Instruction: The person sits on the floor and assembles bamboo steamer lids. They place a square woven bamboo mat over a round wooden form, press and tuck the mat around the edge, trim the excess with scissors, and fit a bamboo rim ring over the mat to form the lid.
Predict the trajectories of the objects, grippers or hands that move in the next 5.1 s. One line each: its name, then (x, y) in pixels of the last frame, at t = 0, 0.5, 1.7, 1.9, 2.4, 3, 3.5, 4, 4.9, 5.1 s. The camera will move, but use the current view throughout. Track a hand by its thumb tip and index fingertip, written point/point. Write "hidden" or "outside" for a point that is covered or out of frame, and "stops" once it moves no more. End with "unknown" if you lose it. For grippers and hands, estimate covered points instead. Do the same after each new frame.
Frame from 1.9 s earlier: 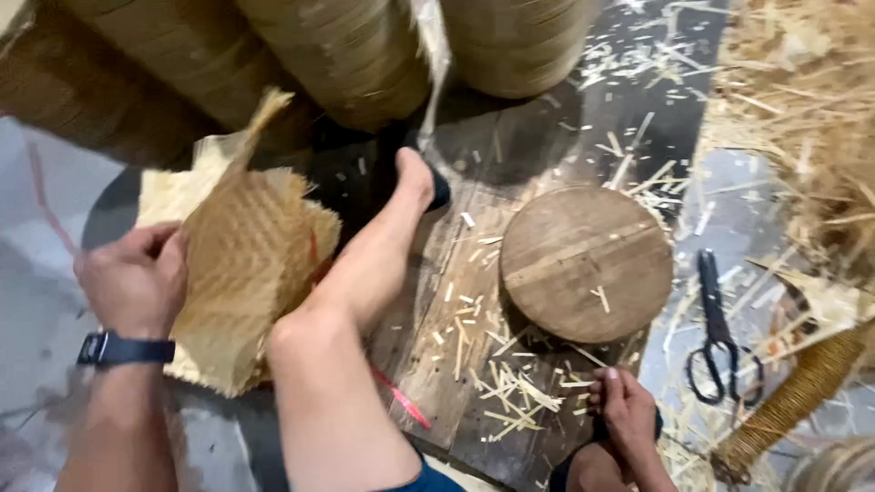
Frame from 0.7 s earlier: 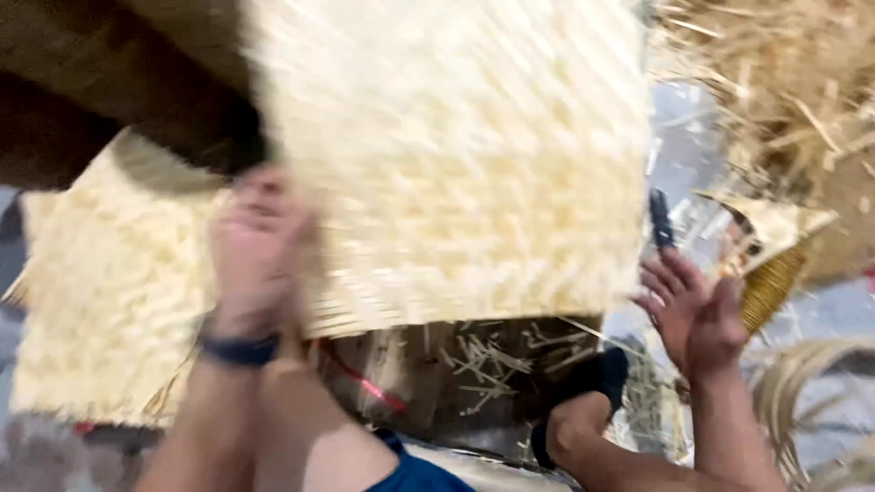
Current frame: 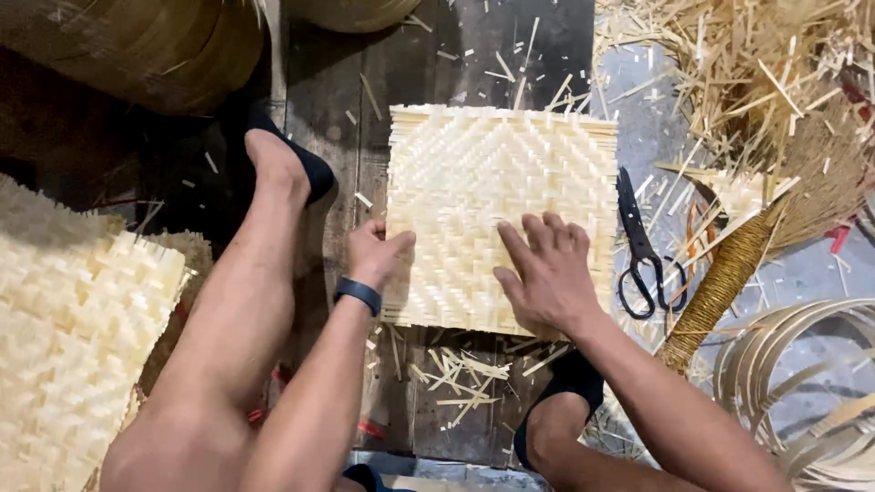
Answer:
square woven bamboo mat: (499, 219) (520, 204) (502, 252) (491, 242) (530, 267) stops
bamboo rim ring: hidden hidden outside outside outside outside (679, 318) (610, 348) (561, 253) (570, 243)
left hand: (410, 235)/(399, 229) (435, 244)/(437, 246) (414, 248)/(402, 246) (404, 244)/(383, 232) (395, 223)/(354, 195) (554, 195)/(614, 219) (447, 212)/(457, 235) (430, 233)/(433, 253) (402, 222)/(407, 236) (405, 212)/(413, 227)
right hand: (501, 273)/(505, 226) (501, 275)/(505, 228) (641, 274)/(662, 268) outside outside outside outside/(831, 221) (773, 217)/(733, 209) (720, 229)/(685, 230) (728, 221)/(703, 232)

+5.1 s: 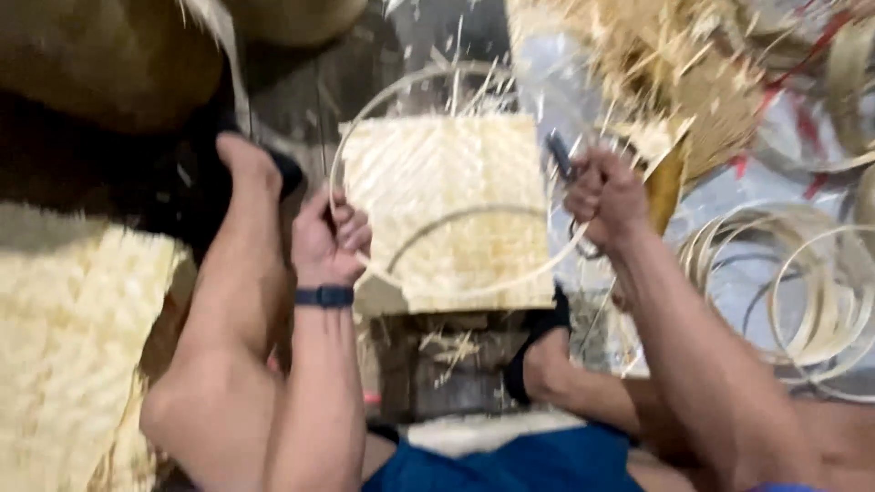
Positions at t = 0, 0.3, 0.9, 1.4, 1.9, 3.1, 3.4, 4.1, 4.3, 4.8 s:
square woven bamboo mat: (448, 212) (448, 212) (448, 212) (448, 212) (448, 212) (441, 228) (434, 229) (425, 244) (429, 231) (417, 247)
bamboo rim ring: (462, 180) (439, 185) (437, 193) (443, 222) (449, 234) (437, 237) (430, 235) (423, 247) (432, 232) (423, 244)
left hand: (327, 185)/(337, 198) (339, 194)/(332, 178) (350, 212)/(341, 207) (356, 226)/(348, 226) (361, 239)/(353, 231) (419, 143)/(418, 150) (416, 135)/(402, 156) (397, 143)/(389, 164) (354, 122)/(345, 117) (338, 179)/(343, 212)
right hand: (598, 154)/(581, 166) (529, 177)/(532, 164) (520, 189)/(523, 179) (523, 204)/(532, 195) (525, 213)/(529, 203) (440, 161)/(441, 140) (433, 134)/(437, 143) (441, 131)/(455, 143) (366, 123)/(387, 144) (356, 145)/(387, 146)

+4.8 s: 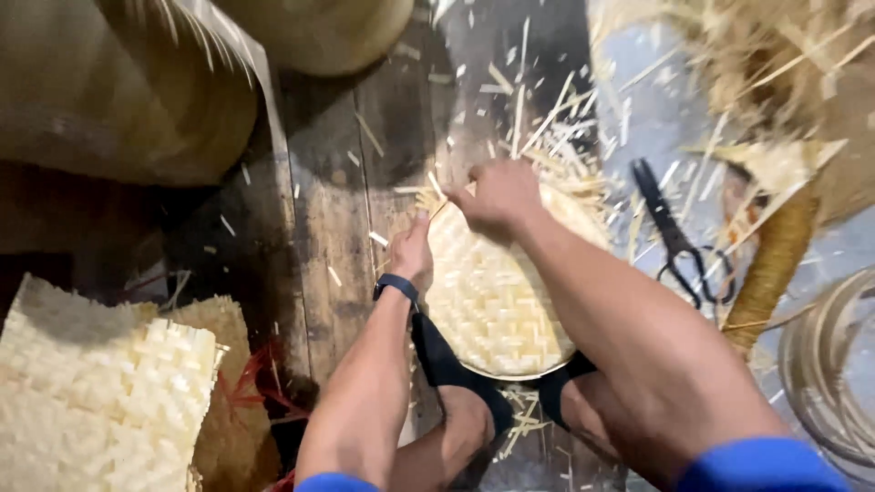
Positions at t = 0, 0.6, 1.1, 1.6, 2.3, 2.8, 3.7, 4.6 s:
square woven bamboo mat: (503, 284) (519, 262) (500, 254) (520, 258) (518, 270) (512, 272) (512, 287) (520, 278)
bamboo rim ring: (509, 280) (519, 263) (500, 257) (520, 263) (514, 273) (509, 275) (512, 287) (521, 280)
round wooden form: hidden hidden hidden (523, 262) (513, 271) (511, 273) (515, 283) (525, 279)
black scissors: (674, 238) (674, 238) (674, 238) (674, 238) (681, 286) (638, 254) (636, 233) (650, 239)
left hand: (421, 212)/(425, 241) (400, 248)/(392, 247) (372, 253)/(406, 238) (419, 246)/(423, 242) (571, 299)/(550, 230) (566, 305)/(558, 235) (523, 347)/(577, 294) (550, 347)/(552, 282)
right hand: (444, 193)/(475, 186) (794, 332)/(793, 316) (615, 235)/(611, 264) (661, 262)/(633, 263) (673, 341)/(687, 328) (656, 292)/(675, 278) (662, 262)/(690, 241) (676, 259)/(708, 245)

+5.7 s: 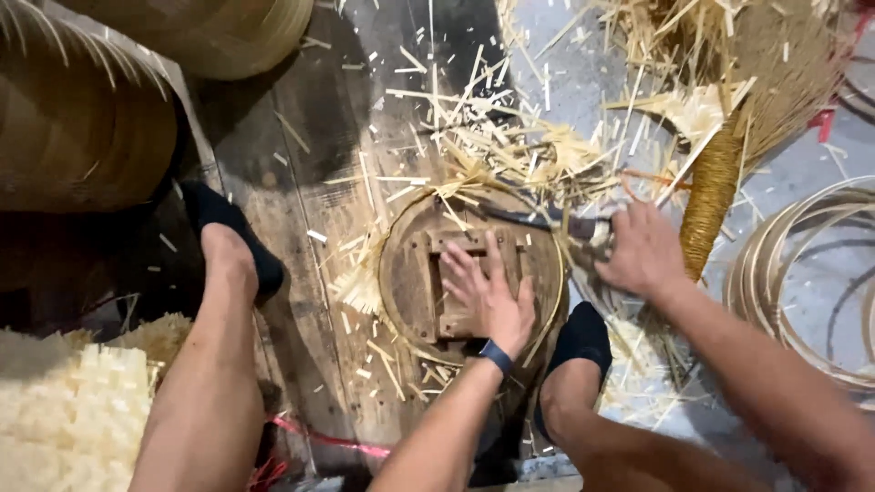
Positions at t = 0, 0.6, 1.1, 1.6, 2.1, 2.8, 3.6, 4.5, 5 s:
square woven bamboo mat: (469, 273) (470, 271) (467, 271) (464, 271) (469, 267) (468, 271) (465, 278) (464, 284) (483, 289)
bamboo rim ring: (472, 273) (471, 271) (468, 273) (464, 273) (470, 269) (468, 274) (465, 278) (464, 284) (483, 289)
round wooden form: (472, 273) (472, 271) (467, 273) (465, 274) (472, 271) (468, 275) (466, 279) (466, 288) (491, 280)
black scissors: (574, 227) (556, 205) (563, 205) (572, 201) (569, 200) (552, 203) (570, 207) (572, 169) (634, 185)
left hand: (533, 277)/(486, 230) (522, 290)/(480, 235) (506, 313)/(495, 245) (471, 327)/(501, 268) (500, 326)/(488, 264) (529, 309)/(477, 252) (471, 342)/(490, 275) (453, 341)/(488, 299) (502, 182)/(496, 181)
right hand: (596, 254)/(621, 222) (576, 231)/(607, 209) (592, 224)/(611, 215) (610, 230)/(626, 212) (598, 220)/(609, 211) (577, 229)/(611, 210) (609, 230)/(627, 209) (604, 204)/(624, 205) (564, 262)/(570, 255)

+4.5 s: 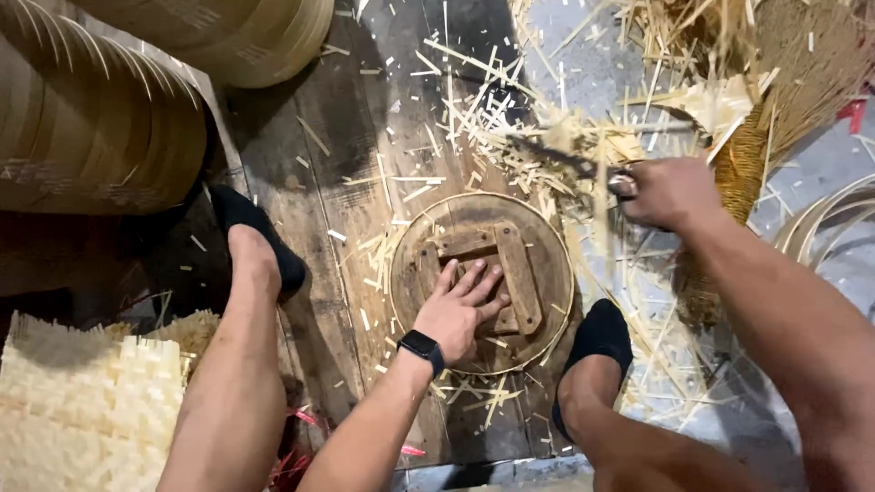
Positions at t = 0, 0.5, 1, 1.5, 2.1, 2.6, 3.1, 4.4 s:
square woven bamboo mat: (481, 283) (507, 286) (509, 285) (487, 280) (489, 273) (494, 246) (487, 265) (468, 255)
bamboo rim ring: (481, 283) (507, 286) (509, 285) (487, 280) (489, 273) (494, 246) (487, 265) (468, 254)
round wooden form: (481, 283) (505, 274) (505, 274) (505, 274) (505, 274) (505, 274) (489, 262) (553, 252)
black scissors: (591, 168) (672, 187) stops
left hand: (470, 339)/(505, 297) (519, 182)/(513, 181) (530, 200)/(519, 201) (413, 230)/(407, 227) (400, 288)/(401, 292) (474, 333)/(466, 335) (456, 320)/(455, 320) (369, 202)/(371, 241)
right hand: (624, 203)/(645, 205) (583, 261)/(589, 255) (572, 257)/(577, 259) (572, 289)/(576, 288) (572, 281)/(579, 273) (581, 280)/(588, 281) (555, 264)/(563, 236) (623, 292)/(593, 296)

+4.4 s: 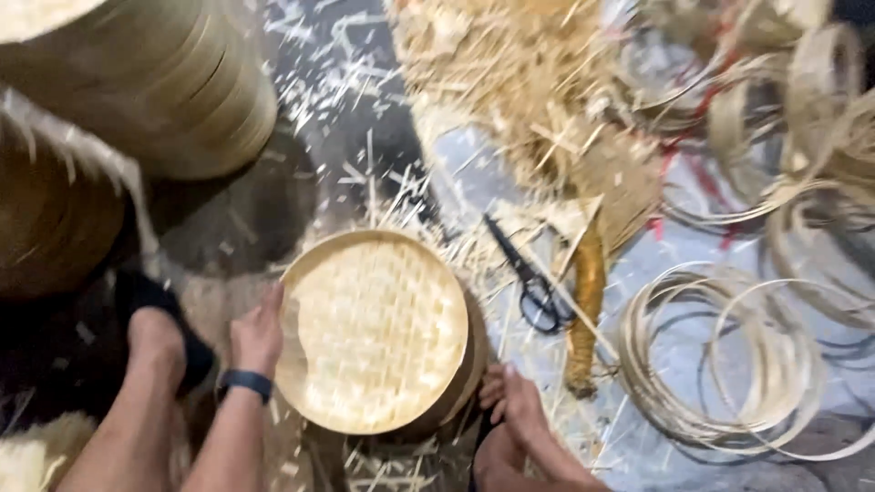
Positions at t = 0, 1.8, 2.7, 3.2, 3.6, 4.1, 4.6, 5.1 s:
square woven bamboo mat: (369, 332) outside outside outside outside outside hidden hidden
bamboo rim ring: (369, 332) outside outside outside outside outside hidden hidden
square woven bamboo mat: (27, 462) (27, 462) (27, 462) (27, 462) (27, 462) outside outside (446, 365)
left hand: (276, 288)/(275, 327) (100, 41)/(112, 10) (57, 48)/(72, 2) (52, 63)/(76, 22) (76, 370)/outside outside outside (378, 393)/(341, 384)

